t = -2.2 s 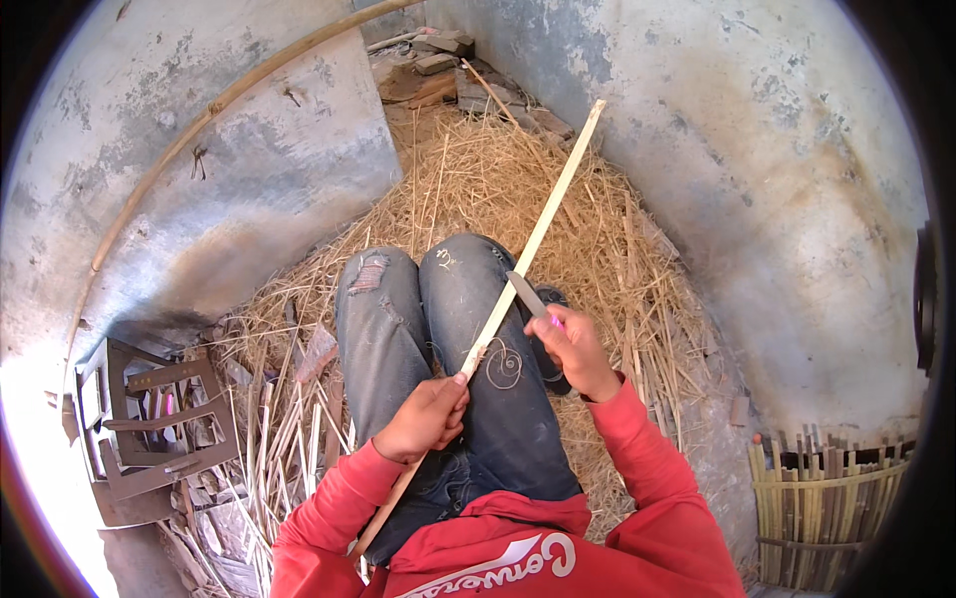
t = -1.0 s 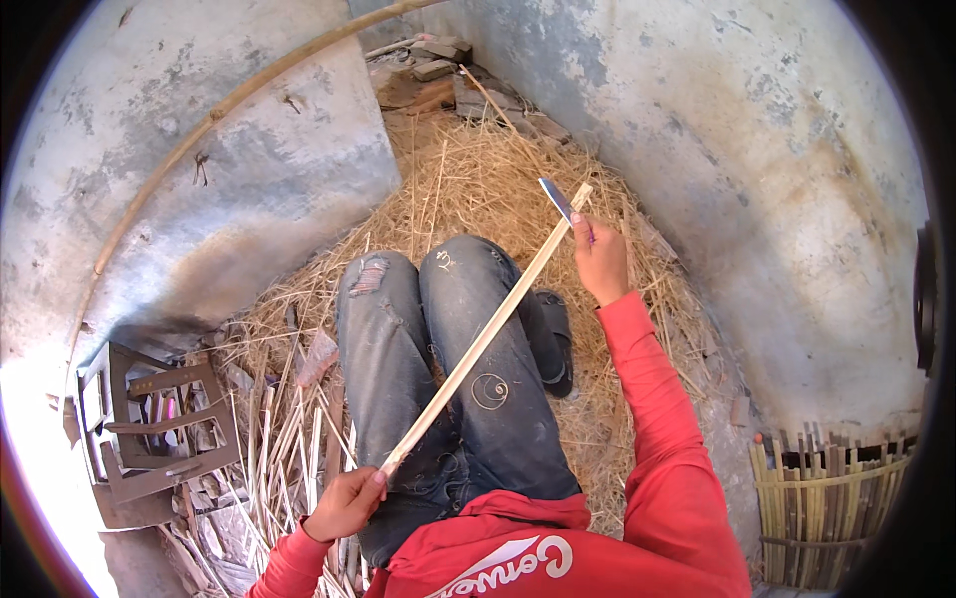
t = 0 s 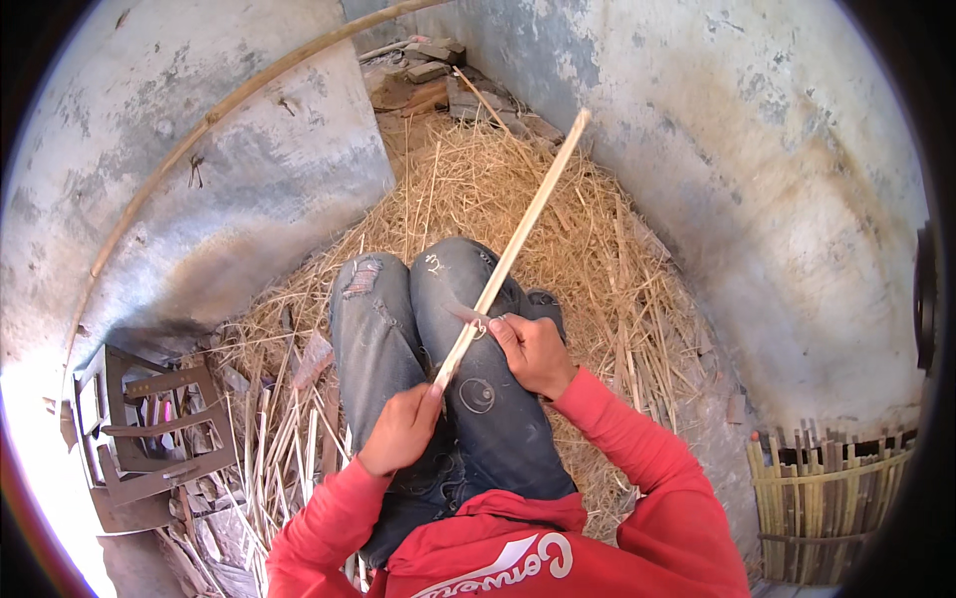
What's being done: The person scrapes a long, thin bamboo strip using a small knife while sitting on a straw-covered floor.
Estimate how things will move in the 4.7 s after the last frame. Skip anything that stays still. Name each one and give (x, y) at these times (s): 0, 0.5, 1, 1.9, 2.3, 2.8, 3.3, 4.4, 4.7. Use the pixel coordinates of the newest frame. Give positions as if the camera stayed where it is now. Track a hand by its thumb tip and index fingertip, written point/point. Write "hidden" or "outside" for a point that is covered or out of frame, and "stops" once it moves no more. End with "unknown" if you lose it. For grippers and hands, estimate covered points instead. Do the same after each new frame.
long thin bamboo strip: (487, 299) (478, 318) (427, 365) (465, 312) (444, 344) (434, 362) (443, 350) (469, 323) (492, 312)
small knife with pink handle: (478, 318) (495, 304) (517, 218) (504, 271) (543, 203) (525, 201) (491, 248) (485, 273) (478, 336)
left hand: (436, 391)/(433, 419) (413, 420)/(408, 448) (347, 487)/(344, 510) (394, 424)/(389, 451) (365, 462)/(361, 490) (351, 478)/(338, 509) (369, 464)/(352, 496) (417, 404)/(419, 435) (441, 387)/(443, 414)
right hand: (495, 320)/(504, 337) (515, 309)/(524, 328) (531, 228)/(536, 252) (508, 278)/(523, 304) (513, 223)/(537, 240) (538, 212)/(538, 231) (504, 262)/(513, 284) (506, 290)/(518, 309) (499, 339)/(514, 358)

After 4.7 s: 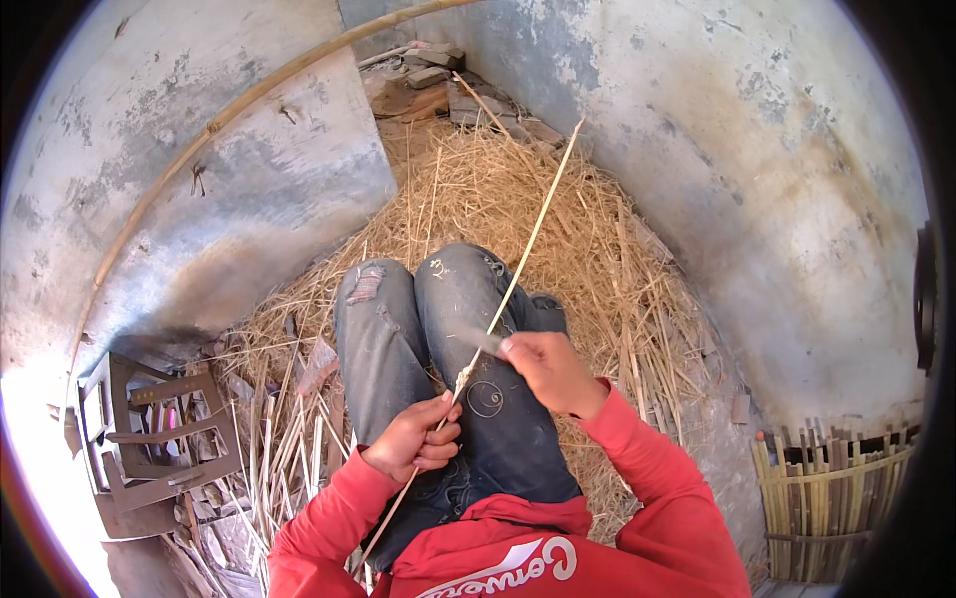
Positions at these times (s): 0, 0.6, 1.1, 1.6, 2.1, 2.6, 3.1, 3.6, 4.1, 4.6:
long thin bamboo strip: (497, 317) (469, 357) (439, 370) (442, 359) (490, 308) (432, 360) (446, 345) (477, 312) (447, 337) (471, 306)
small knife with pink handle: (484, 341) (529, 245) (541, 232) (494, 279) (467, 324) (562, 224) (523, 258) (477, 320) (574, 209) (476, 286)
left hand: (447, 391)/(449, 418) (404, 437)/(399, 477) (333, 481)/(323, 488) (349, 452)/(335, 455) (420, 394)/(402, 404) (315, 461)/(301, 468) (354, 445)/(337, 449) (398, 404)/(382, 411) (355, 437)/(339, 443) (397, 398)/(378, 408)
right hand: (505, 344)/(520, 363) (505, 264)/(527, 274) (556, 247)/(561, 263) (514, 291)/(528, 311) (490, 330)/(509, 346) (572, 236)/(579, 258) (543, 271)/(550, 291) (499, 329)/(514, 346) (585, 221)/(586, 243) (500, 297)/(514, 315)

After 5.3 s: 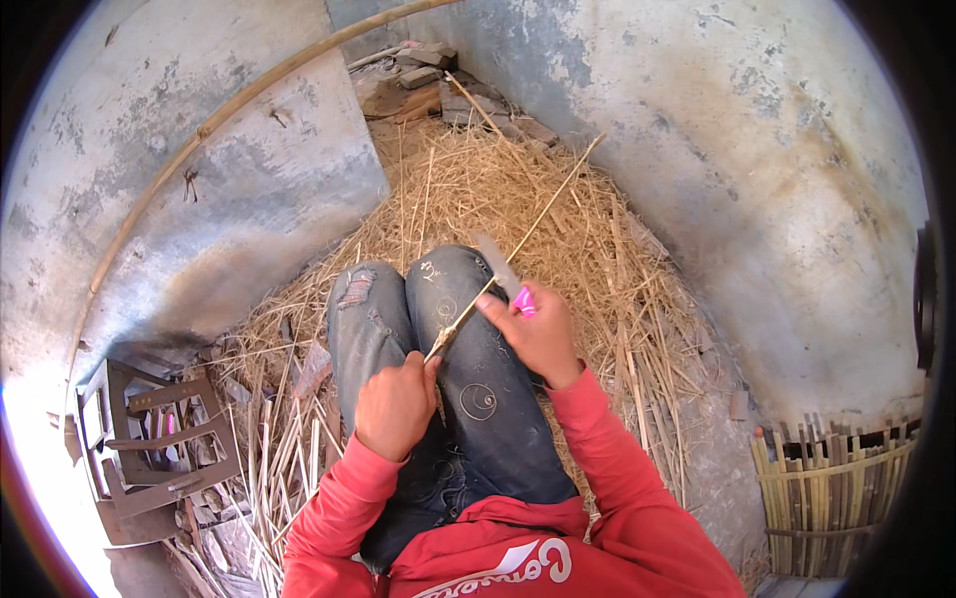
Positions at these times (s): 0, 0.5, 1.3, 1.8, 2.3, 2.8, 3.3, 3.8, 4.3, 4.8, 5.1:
long thin bamboo strip: (471, 306) (461, 321) (440, 345) (451, 325) (487, 300) (461, 343) (444, 359) (472, 324) (448, 342) (418, 361) (420, 360)
small knife with pink handle: (506, 277) (537, 230) (534, 228) (478, 287) (476, 305) (535, 246) (519, 244) (469, 301) (537, 257) (539, 232) (554, 229)
left hand: (434, 362)/(416, 377) (401, 409)/(386, 427) (344, 447)/(328, 470) (389, 404)/(372, 426) (458, 336)/(437, 359) (391, 425)/(370, 442) (360, 457)/(344, 474) (433, 376)/(412, 396) (367, 431)/(349, 448) (320, 475)/(306, 492) (312, 470)/(295, 491)
right hand: (485, 299)/(515, 316) (509, 251)/(540, 272) (550, 243)/(554, 261) (496, 295)/(508, 316) (494, 312)/(505, 336) (550, 262)/(558, 283) (531, 255)/(538, 275) (489, 313)/(504, 335) (552, 274)/(558, 295) (550, 244)/(559, 267) (569, 244)/(569, 268)

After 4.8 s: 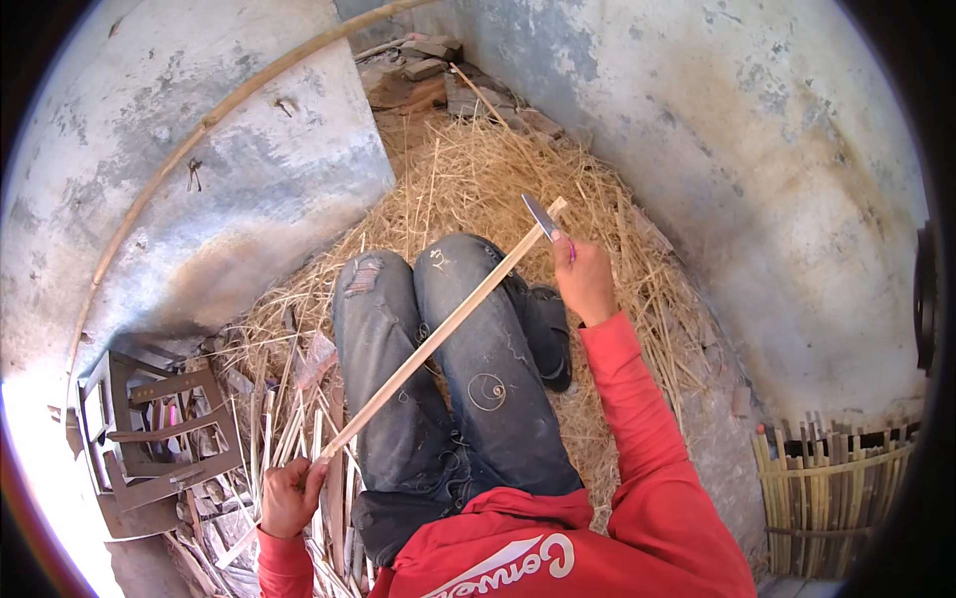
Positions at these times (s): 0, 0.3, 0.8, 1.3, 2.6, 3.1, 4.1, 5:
long thin bamboo strip: (423, 351) (425, 350) (418, 353) (422, 352) (448, 340) (441, 338) (442, 304) (481, 321)
small knife with pink handle: (545, 223) (560, 220) (536, 231) (534, 246) (552, 225) (475, 277) (519, 316) (466, 328)
left hand: (323, 466)/(309, 483) (315, 461)/(298, 482) (314, 458)/(296, 479) (315, 460)/(295, 483) (363, 443)/(347, 464) (370, 434)/(355, 453) (386, 421)/(384, 400) (436, 416)/(448, 420)
right hand: (557, 235)/(565, 258) (575, 234)/(575, 259) (550, 245)/(554, 268) (548, 259)/(557, 286) (561, 242)/(566, 273) (511, 279)/(516, 295) (517, 319)/(511, 312) (476, 340)/(510, 349)

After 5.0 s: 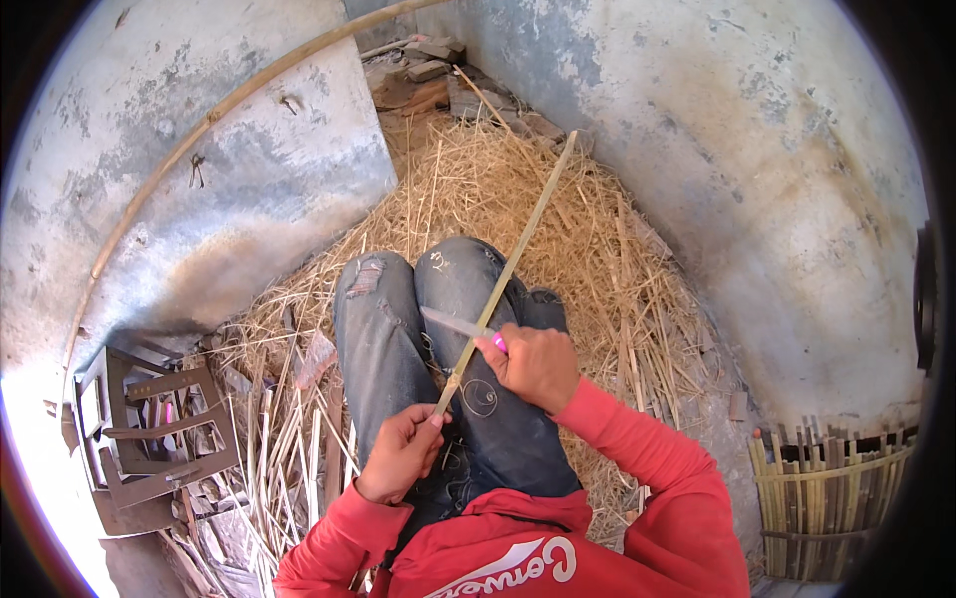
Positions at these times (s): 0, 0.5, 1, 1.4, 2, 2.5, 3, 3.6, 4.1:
long thin bamboo strip: (482, 323) (451, 374) (466, 347) (473, 338) (448, 370) (456, 368) (457, 366) (468, 346) (473, 341)
small knife with pink handle: (468, 329) (564, 220) (511, 304) (502, 277) (509, 261) (616, 186) (548, 236) (557, 196) (530, 228)
left hand: (437, 417)/(449, 421) (376, 498)/(388, 503) (408, 460)/(425, 461) (417, 459)/(432, 460) (373, 500)/(390, 503) (370, 497)/(387, 501) (379, 490)/(397, 489) (393, 469)/(418, 467) (397, 458)/(420, 457)
right hand: (478, 341)/(512, 350) (572, 234)/(587, 248) (506, 320)/(530, 327) (510, 296)/(536, 308) (528, 259)/(543, 256) (606, 193)/(618, 226) (526, 261)/(562, 279) (566, 215)/(568, 234) (546, 242)/(560, 273)

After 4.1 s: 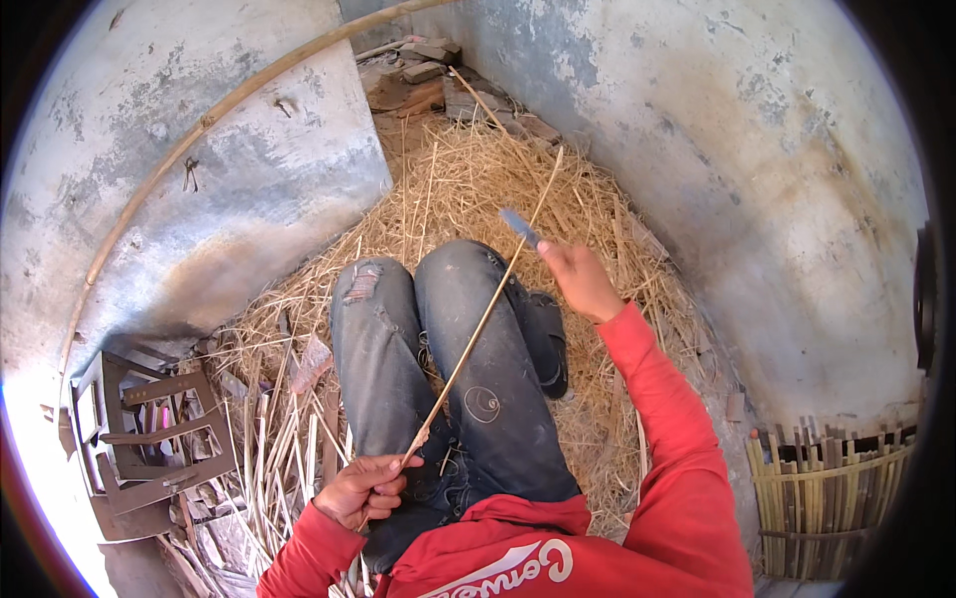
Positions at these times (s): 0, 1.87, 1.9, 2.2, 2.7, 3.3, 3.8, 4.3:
long thin bamboo strip: (469, 347) (479, 320) (479, 318) (478, 320) (458, 356) (456, 368) (484, 313) (459, 360)
small knife with pink handle: (526, 232) (513, 309) (508, 312) (472, 342) (484, 323) (563, 211) (493, 336) (520, 234)
left hand: (394, 465)/(418, 463) (441, 403)/(463, 396) (442, 400)/(464, 394) (448, 392)/(471, 386) (406, 464)/(427, 456) (378, 501)/(397, 494) (440, 419)/(459, 410) (391, 494)/(405, 484)
right hand: (542, 246)/(557, 277) (514, 300)/(519, 322) (506, 312)/(514, 334) (484, 354)/(515, 368) (482, 334)/(512, 342) (568, 221)/(577, 248) (490, 345)/(520, 357) (525, 245)/(545, 270)

